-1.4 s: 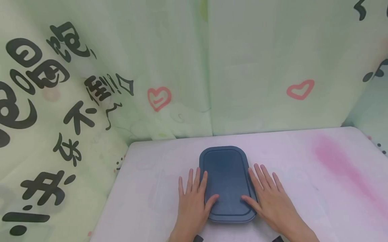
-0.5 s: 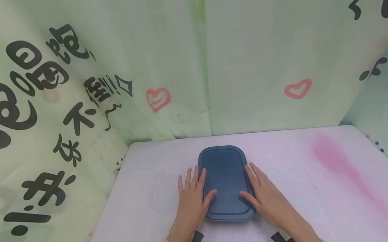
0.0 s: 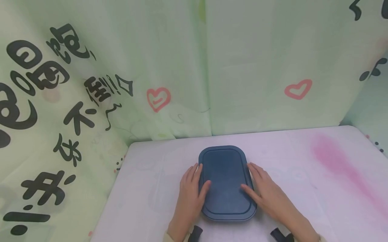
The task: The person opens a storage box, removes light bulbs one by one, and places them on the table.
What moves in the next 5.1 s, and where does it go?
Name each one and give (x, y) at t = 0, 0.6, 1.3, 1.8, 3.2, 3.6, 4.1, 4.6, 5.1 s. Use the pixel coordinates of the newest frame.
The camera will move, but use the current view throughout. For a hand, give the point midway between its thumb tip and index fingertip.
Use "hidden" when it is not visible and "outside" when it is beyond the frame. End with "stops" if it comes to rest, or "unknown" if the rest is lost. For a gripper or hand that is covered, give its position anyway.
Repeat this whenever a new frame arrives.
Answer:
left hand: (210, 171) (204, 170) (204, 171) (203, 172) (204, 172) (204, 172) (203, 172) (203, 171) (199, 170)

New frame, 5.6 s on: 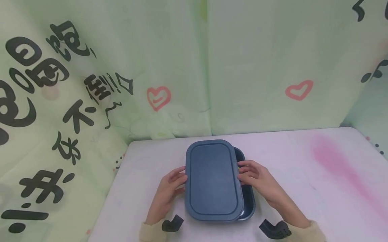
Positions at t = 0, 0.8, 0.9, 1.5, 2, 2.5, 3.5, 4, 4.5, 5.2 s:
dark blue box lid: (213, 179) (200, 180) (198, 180) (189, 181) (180, 182) (173, 183) (161, 183) (158, 184) (157, 186) (157, 187)
left hand: (192, 171) (180, 171) (179, 171) (171, 172) (163, 173) (157, 175) (146, 176) (144, 177) (145, 179) (143, 182)
right hand: (241, 167) (228, 168) (226, 169) (218, 169) (209, 170) (202, 171) (188, 172) (185, 174) (182, 177) (181, 179)

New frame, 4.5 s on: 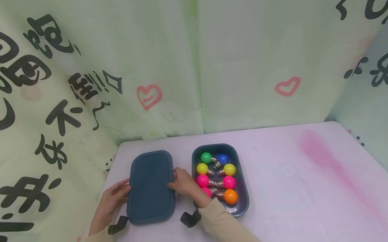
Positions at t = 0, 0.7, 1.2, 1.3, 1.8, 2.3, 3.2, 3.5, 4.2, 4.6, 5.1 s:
left hand: (137, 181) (135, 183) (141, 177) (143, 176) (153, 175) (169, 172) (196, 173) stops
right hand: (176, 176) (174, 179) (178, 171) (179, 170) (187, 167) (197, 166) (214, 165) (215, 164) (213, 158) (211, 156) (210, 156)

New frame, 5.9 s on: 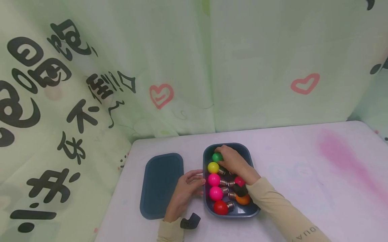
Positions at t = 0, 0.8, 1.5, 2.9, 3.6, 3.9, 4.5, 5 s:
green light bulb: (217, 157) (218, 156) (229, 151) (253, 148) (259, 151) (260, 152) stops
right hand: (221, 156) (222, 155) (231, 152) (255, 149) (260, 150) stops

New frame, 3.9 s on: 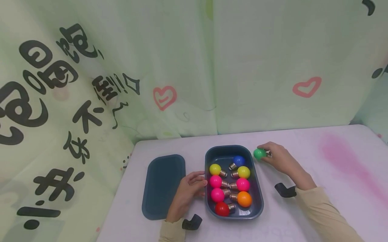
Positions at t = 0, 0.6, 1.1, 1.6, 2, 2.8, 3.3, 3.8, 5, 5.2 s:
right hand: (262, 153) (262, 155) (263, 154) (259, 151) (251, 152) (231, 156) (224, 160) (221, 164) stops

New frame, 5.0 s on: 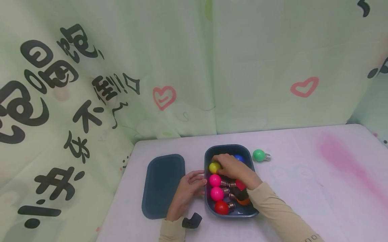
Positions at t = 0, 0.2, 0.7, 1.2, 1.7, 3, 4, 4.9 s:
yellow light bulb: (215, 168) (216, 166) (222, 163) (231, 159) (241, 156) (261, 160) (264, 168) (263, 167)
right hand: (218, 166) (220, 165) (226, 162) (235, 159) (246, 158) (263, 162) (265, 169) (265, 167)

